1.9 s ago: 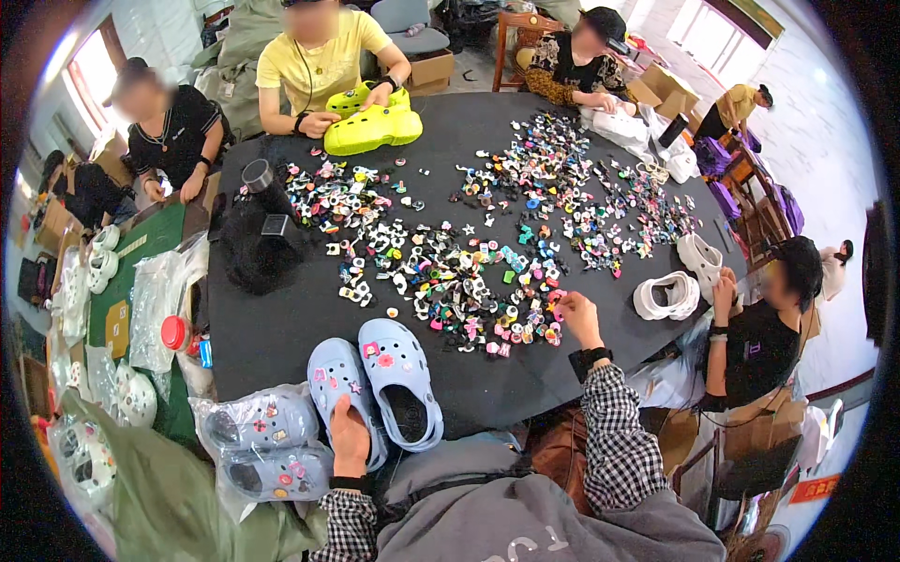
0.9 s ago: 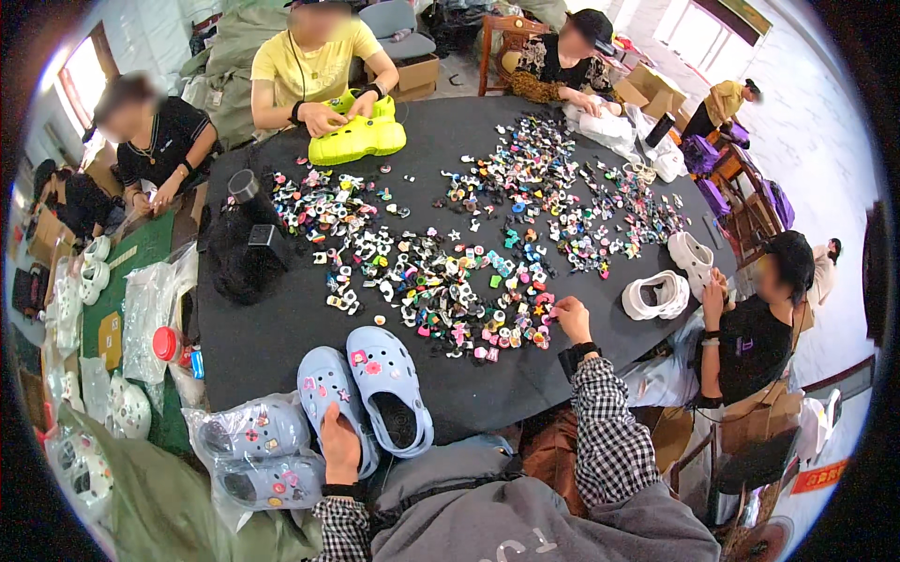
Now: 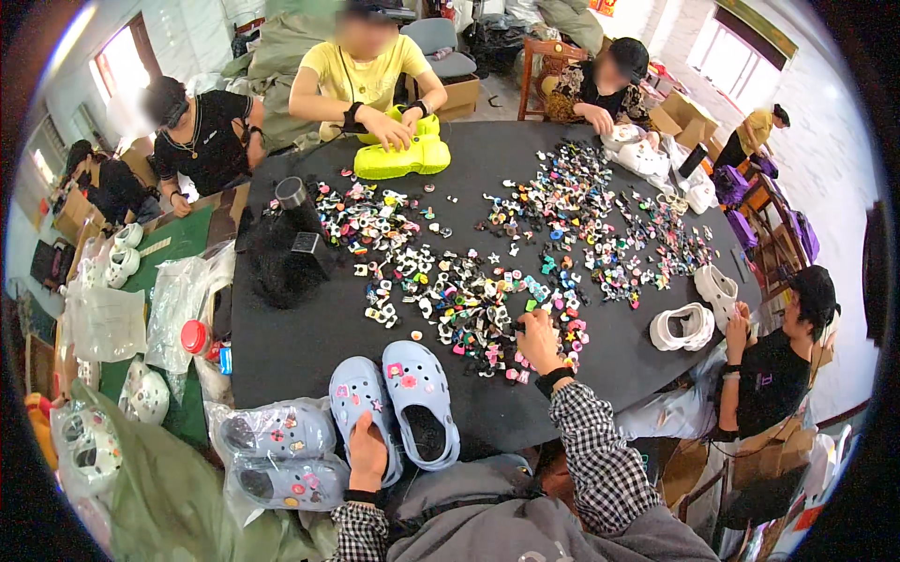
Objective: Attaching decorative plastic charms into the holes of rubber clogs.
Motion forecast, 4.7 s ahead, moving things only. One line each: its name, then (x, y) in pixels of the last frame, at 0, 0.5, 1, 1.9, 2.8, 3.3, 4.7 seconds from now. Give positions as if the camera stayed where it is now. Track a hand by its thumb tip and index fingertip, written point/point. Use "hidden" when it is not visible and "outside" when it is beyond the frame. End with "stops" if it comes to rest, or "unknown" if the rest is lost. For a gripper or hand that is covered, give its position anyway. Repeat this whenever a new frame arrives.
left hand: (371, 432)/(367, 416) (360, 416)/(366, 407) (362, 414)/(371, 405) (362, 420)/(365, 409) (371, 429)/(371, 414) stops
right hand: (521, 332)/(522, 319) (518, 312)/(512, 305) (540, 321)/(543, 311) (546, 315)/(543, 308) (543, 313)/(542, 307) (512, 300)/(512, 284) (449, 274)/(439, 254)

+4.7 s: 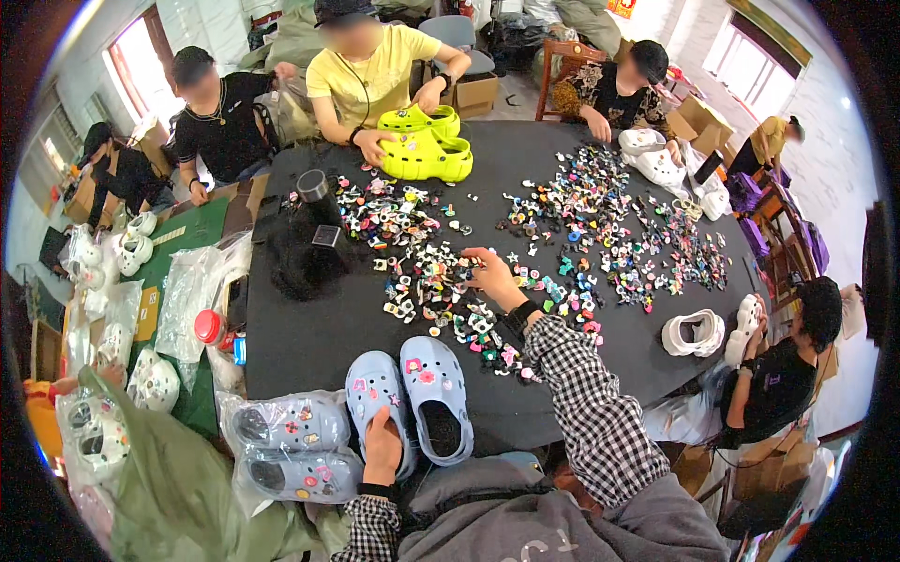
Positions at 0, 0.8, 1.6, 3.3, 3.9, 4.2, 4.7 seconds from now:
right hand: (471, 272)/(463, 252) (500, 301)/(491, 290) (480, 303)/(479, 302) (445, 362)/(444, 352) (495, 292)/(495, 280) (484, 336)/(479, 317) (507, 304)/(503, 288)

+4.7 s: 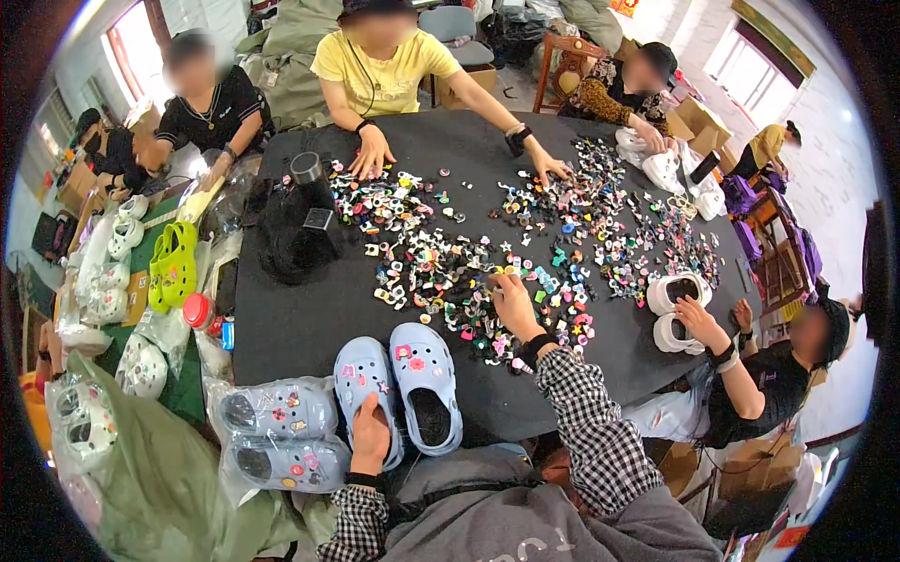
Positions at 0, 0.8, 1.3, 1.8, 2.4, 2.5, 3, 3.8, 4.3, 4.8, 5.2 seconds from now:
white clog with charms: (678, 333) (678, 333) (678, 333) (678, 333) (575, 361) (577, 362) (596, 347) (596, 349) (579, 354) stops
white clog with charms: (676, 292) (676, 292) (676, 292) (676, 292) (676, 292) (676, 292) (649, 324) (651, 335) (633, 337) (630, 339) (618, 334)
right hand: (499, 293)/(496, 277) (482, 322)/(477, 310) (484, 300)/(486, 294) (512, 329)/(510, 317) (610, 371)/(602, 356) (618, 371)/(610, 357) (637, 356)/(641, 338) (637, 358)/(638, 344) (628, 364)/(627, 351) stops

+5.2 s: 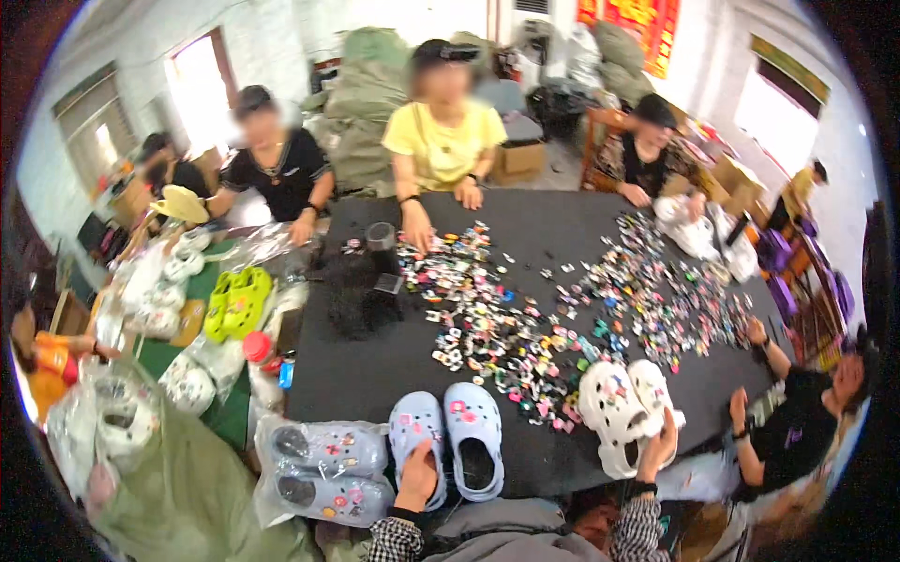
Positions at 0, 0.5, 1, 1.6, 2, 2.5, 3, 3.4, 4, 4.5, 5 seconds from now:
white clog with charms: (613, 414) (634, 400) (573, 399) (396, 383) (227, 302) (195, 322) stops
white clog with charms: (652, 393) (667, 393) (619, 371) (318, 348) (173, 287) (113, 323) hidden hidden hidden hidden hidden
left hand: (426, 447)/(429, 447) (442, 445)/(450, 441) (446, 436)/(452, 431) (469, 434)/(483, 432) (499, 455)/(502, 434) (477, 466)/(479, 443) (419, 448)/(431, 443) (404, 441)/(417, 432) (409, 445)/(419, 437) stops
right hand: (657, 425)/(665, 409) (676, 409)/(680, 397) (642, 386)/(635, 370) (386, 338)/(377, 327) (191, 287)/(185, 277) (272, 322)/(270, 325) (611, 454)/(595, 437) (584, 478)/(584, 461) (576, 431)/(582, 417) (557, 418)/(568, 392) (581, 381)/(580, 376)

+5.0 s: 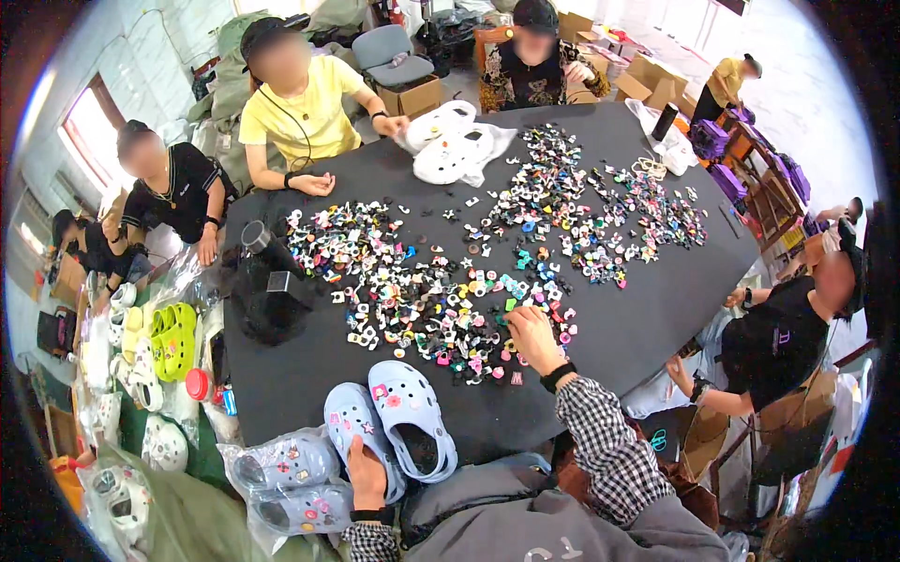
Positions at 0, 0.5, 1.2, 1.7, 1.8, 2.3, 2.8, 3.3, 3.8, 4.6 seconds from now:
small teal charm: (509, 306) (504, 311) (515, 324) hidden hidden hidden hidden hidden hidden hidden
right hand: (513, 325)/(509, 320) (508, 316)/(506, 307) (520, 329)/(516, 319) (578, 316)/(575, 314) (584, 311)/(583, 310) (574, 300)/(577, 299) (583, 303)/(588, 297) (576, 344)/(576, 335) (555, 351)/(554, 340) (586, 336)/(586, 329)

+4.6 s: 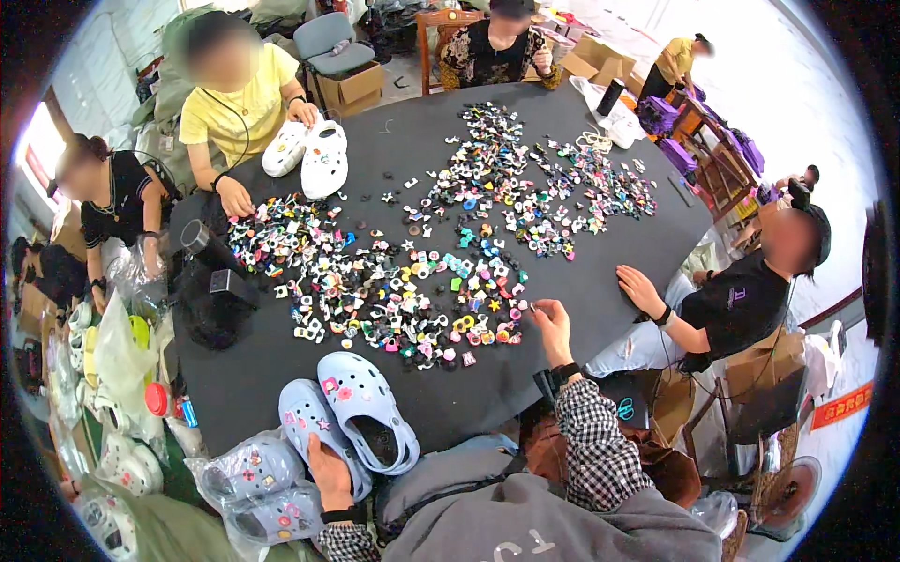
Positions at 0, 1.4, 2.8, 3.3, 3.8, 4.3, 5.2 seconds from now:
left hand: (309, 435)/(317, 419) (326, 436)/(328, 427) (336, 440)/(336, 440) (333, 441)/(328, 434) (333, 442)/(330, 435) (331, 444)/(325, 436) (336, 441)/(336, 441)
right hand: (537, 311)/(537, 304) (534, 288)/(538, 285) (419, 346)/(418, 342) (407, 358)/(408, 352) (531, 285)/(536, 279) (535, 281)/(537, 277) (415, 337)/(402, 321)

